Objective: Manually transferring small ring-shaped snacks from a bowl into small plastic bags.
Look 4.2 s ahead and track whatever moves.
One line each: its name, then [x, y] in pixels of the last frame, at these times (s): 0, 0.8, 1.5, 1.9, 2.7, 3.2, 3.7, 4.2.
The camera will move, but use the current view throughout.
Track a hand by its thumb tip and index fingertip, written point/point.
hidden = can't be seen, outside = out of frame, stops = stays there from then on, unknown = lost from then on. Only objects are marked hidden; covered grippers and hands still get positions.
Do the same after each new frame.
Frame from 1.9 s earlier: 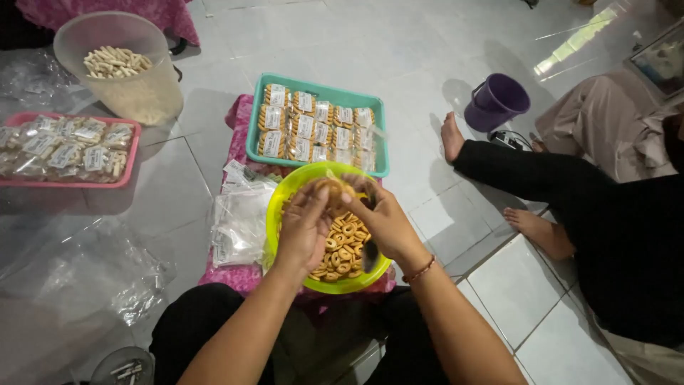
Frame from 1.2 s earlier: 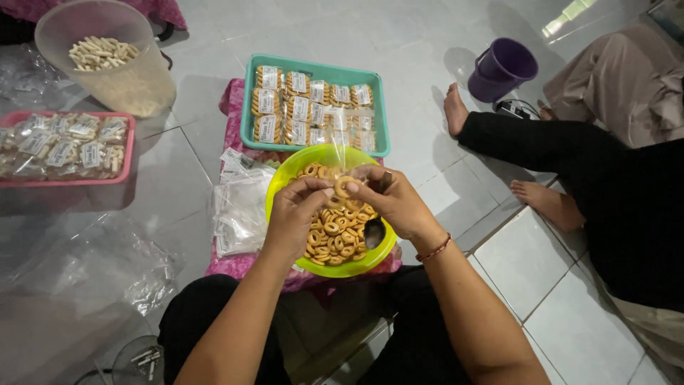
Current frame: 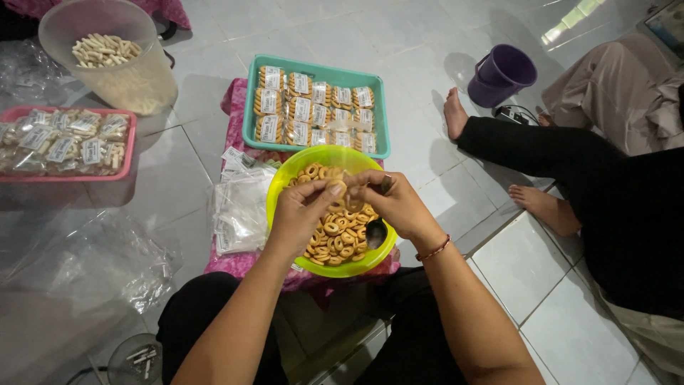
clear plastic bag with ring snacks: [340, 174] [336, 177] [336, 166] [333, 162] [332, 159] [344, 168] [305, 150] [297, 151]
metal spoon: [379, 217] [381, 222] [377, 217] [376, 218] [371, 219] [385, 208] [383, 197] [375, 192]
left hand: [338, 189]/[335, 185] [327, 182]/[329, 182] [327, 180]/[325, 171] [322, 179]/[322, 168] [325, 181]/[321, 167] [326, 181]/[321, 165] [284, 162]/[283, 159] [268, 157]/[271, 159]
right hand: [348, 190]/[341, 182] [346, 193]/[344, 190] [344, 194]/[346, 178] [347, 197]/[346, 185] [346, 184]/[344, 186] [367, 167]/[363, 170] [399, 158]/[378, 163] [384, 167]/[380, 169]

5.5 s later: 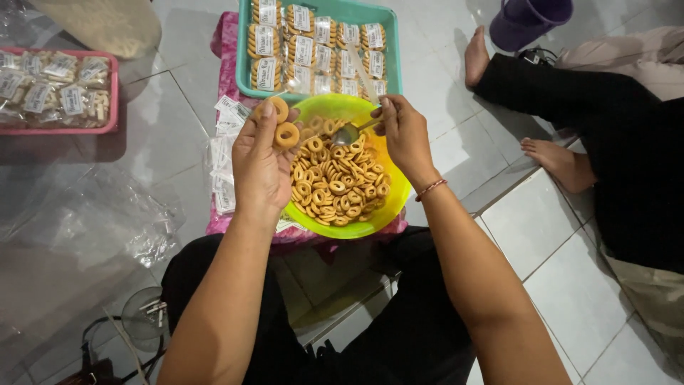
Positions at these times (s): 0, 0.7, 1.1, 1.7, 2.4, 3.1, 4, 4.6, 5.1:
clear plastic bag with ring snacks: [301, 107] [296, 107] [291, 102] [310, 119] [310, 127] [315, 131] [315, 131] [319, 134] [326, 145]
metal spoon: [366, 125] [344, 136] [370, 107] [418, 96] [404, 112] [426, 100] [417, 105] [410, 109] [374, 133]
ring-shaped snack: hidden hidden [328, 106] [373, 87] [343, 115] [377, 94] [364, 103] [358, 115] [327, 151]
left hand: [264, 106]/[273, 108] [260, 106]/[267, 113] [253, 106]/[255, 116] [277, 121]/[281, 123] [284, 123]/[283, 125] [307, 138]/[291, 124] [315, 141]/[294, 126] [320, 143]/[299, 128] [307, 129]/[308, 136]
right hand: [388, 102]/[380, 102] [371, 113]/[361, 117] [420, 88]/[405, 89] [477, 81]/[461, 74] [454, 90]/[438, 87] [494, 85]/[477, 76] [478, 85]/[462, 78] [469, 87]/[452, 81] [426, 103]/[407, 97]

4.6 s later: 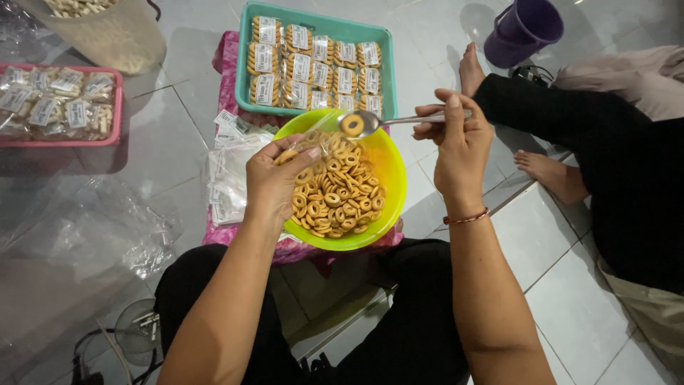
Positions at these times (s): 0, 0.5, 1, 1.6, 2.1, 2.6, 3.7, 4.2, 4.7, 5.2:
clear plastic bag with ring snacks: [315, 143] [323, 154] [327, 152] [336, 143] [286, 105] [295, 106] [287, 102] [296, 111] [314, 132] [329, 139]
metal spoon: [402, 120] [368, 142] [372, 139] [394, 123] [404, 126] [372, 143] [359, 148] [390, 112] [415, 105] [369, 123]
ring-shaped snack: [353, 125] [323, 159] [329, 162] [336, 154] [284, 120] [294, 126] [285, 122] [294, 128] [308, 144] [324, 151]
ring-shaped snack: hidden hidden hidden hidden hidden hidden [320, 155] [343, 105] [362, 90] [311, 126]
left hand: [316, 152]/[296, 137] [304, 139]/[305, 145] [307, 135]/[313, 146] [322, 152]/[320, 148] [264, 121]/[266, 115] [272, 122]/[274, 116] [265, 120]/[266, 118] [277, 125]/[274, 123] [292, 134]/[291, 135] [302, 140]/[310, 142]
right hand: [457, 99]/[442, 93] [416, 114]/[399, 108] [426, 124]/[409, 109] [458, 115]/[445, 101] [462, 94]/[448, 93] [397, 114]/[390, 117] [391, 118]/[381, 123] [443, 94]/[430, 92] [474, 89]/[460, 82] [409, 110]/[395, 98]

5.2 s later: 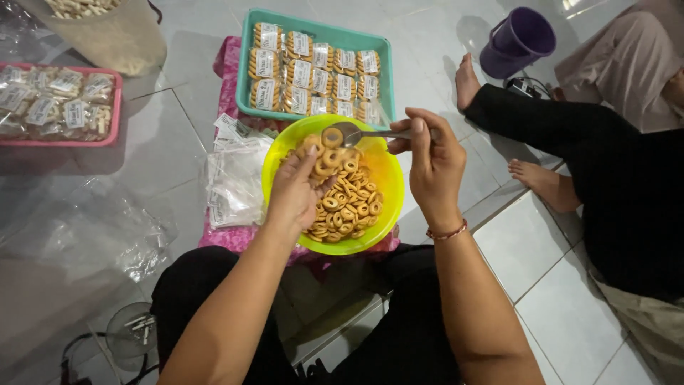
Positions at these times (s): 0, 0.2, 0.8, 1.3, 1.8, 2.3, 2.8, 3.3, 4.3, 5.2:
clear plastic bag with ring snacks: [337, 148] [334, 145] [333, 136] [332, 137] [331, 137] [332, 137] [332, 138] [332, 136] [340, 138] [282, 110]
metal spoon: [381, 134] [374, 129] [376, 124] [381, 125] [388, 121] [395, 125] [394, 116] [391, 118] [400, 123] [384, 140]
ring-shaped snack: [332, 137] [323, 135] [326, 132] [323, 135] [328, 144] [324, 141] [321, 139] [315, 141] [321, 143] [261, 120]
left hand: [311, 147]/[317, 150] [312, 148]/[320, 151] [318, 151]/[317, 147] [320, 150]/[318, 146] [318, 149]/[317, 146] [322, 151]/[321, 147] [330, 155]/[324, 146] [329, 152]/[323, 152] [330, 155]/[331, 147] [267, 127]/[268, 118]
right hand: [420, 123]/[406, 110] [417, 132]/[405, 114] [429, 135]/[423, 118] [442, 128]/[434, 111] [458, 126]/[451, 103] [473, 121]/[474, 94] [478, 118]/[474, 94] [468, 121]/[462, 95] [473, 118]/[463, 98] [422, 113]/[411, 112]

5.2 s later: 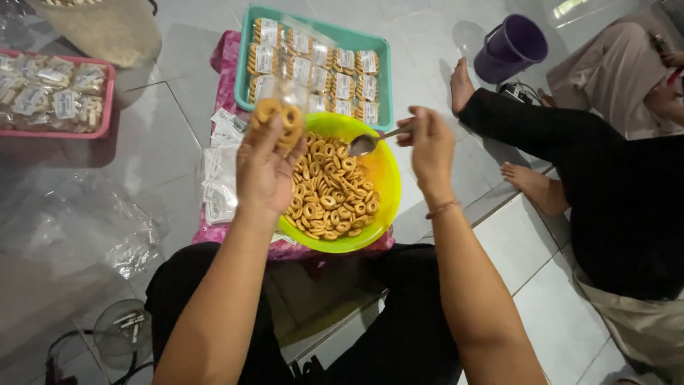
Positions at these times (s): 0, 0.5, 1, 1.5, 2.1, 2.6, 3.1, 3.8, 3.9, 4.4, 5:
clear plastic bag with ring snacks: [286, 102] [271, 99] [276, 97] [277, 96] [287, 106] [311, 127] [324, 137] [323, 141] [323, 141] [321, 142] [288, 113]
metal spoon: [384, 136] [354, 135] [353, 135] [348, 138] [363, 129] [439, 112] [418, 118] [389, 127] [389, 125] [397, 121] [357, 135]
ring-shaped snack: [267, 110] [250, 108] [254, 107] [255, 106] [265, 113] [290, 127] [309, 137] hidden hidden hidden hidden
ring-shaped snack: hidden hidden hidden hidden [325, 134] [386, 100] [364, 116] [329, 149] [328, 149] [326, 150] [288, 127]
left hand: [271, 118]/[272, 110] [260, 117]/[255, 109] [263, 117]/[259, 110] [262, 115]/[260, 110] [270, 118]/[267, 112] [300, 135]/[296, 131] [315, 147]/[308, 145] [317, 147]/[310, 141] [317, 146]/[310, 141] [313, 145]/[307, 141] [272, 120]/[266, 117]
right hand: [422, 111]/[411, 110] [375, 119]/[368, 113] [381, 116]/[370, 116] [377, 116]/[364, 121] [410, 107]/[394, 111] [511, 99]/[491, 92] [482, 99]/[461, 92] [454, 127]/[436, 113] [458, 127]/[440, 111] [486, 121]/[461, 106] [400, 115]/[389, 109]

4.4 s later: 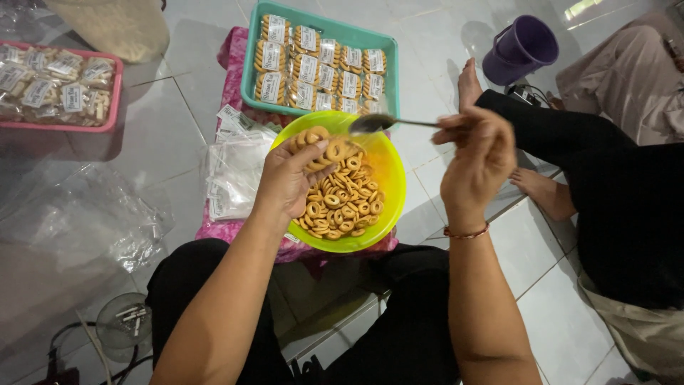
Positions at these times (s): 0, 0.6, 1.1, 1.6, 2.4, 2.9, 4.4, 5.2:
clear plastic bag with ring snacks: [329, 141] [298, 112] [298, 112] [293, 109] [303, 113] [327, 136] [365, 140] [379, 149]
metal spoon: [406, 122] [365, 135] [340, 139] [336, 143] [395, 114] [428, 114] [399, 191] [417, 181]
ring-shaped snack: [335, 150] [298, 126] [304, 126] [298, 122] [310, 128] [330, 145] hidden hidden
ring-shaped snack: hidden hidden hidden hidden [352, 105] [377, 104] hidden hidden
left hand: [322, 145]/[316, 140] [282, 119]/[276, 115] [287, 120]/[280, 116] [282, 117]/[277, 115] [297, 120]/[288, 118] [318, 140]/[311, 137] [364, 167]/[355, 151] [373, 170]/[366, 156]
right hand: [495, 124]/[471, 108] [409, 116]/[398, 110] [363, 125]/[356, 118] [373, 126]/[362, 124] [453, 103]/[438, 98] [494, 103]/[479, 92] [377, 146]/[369, 140] [388, 151]/[376, 137]

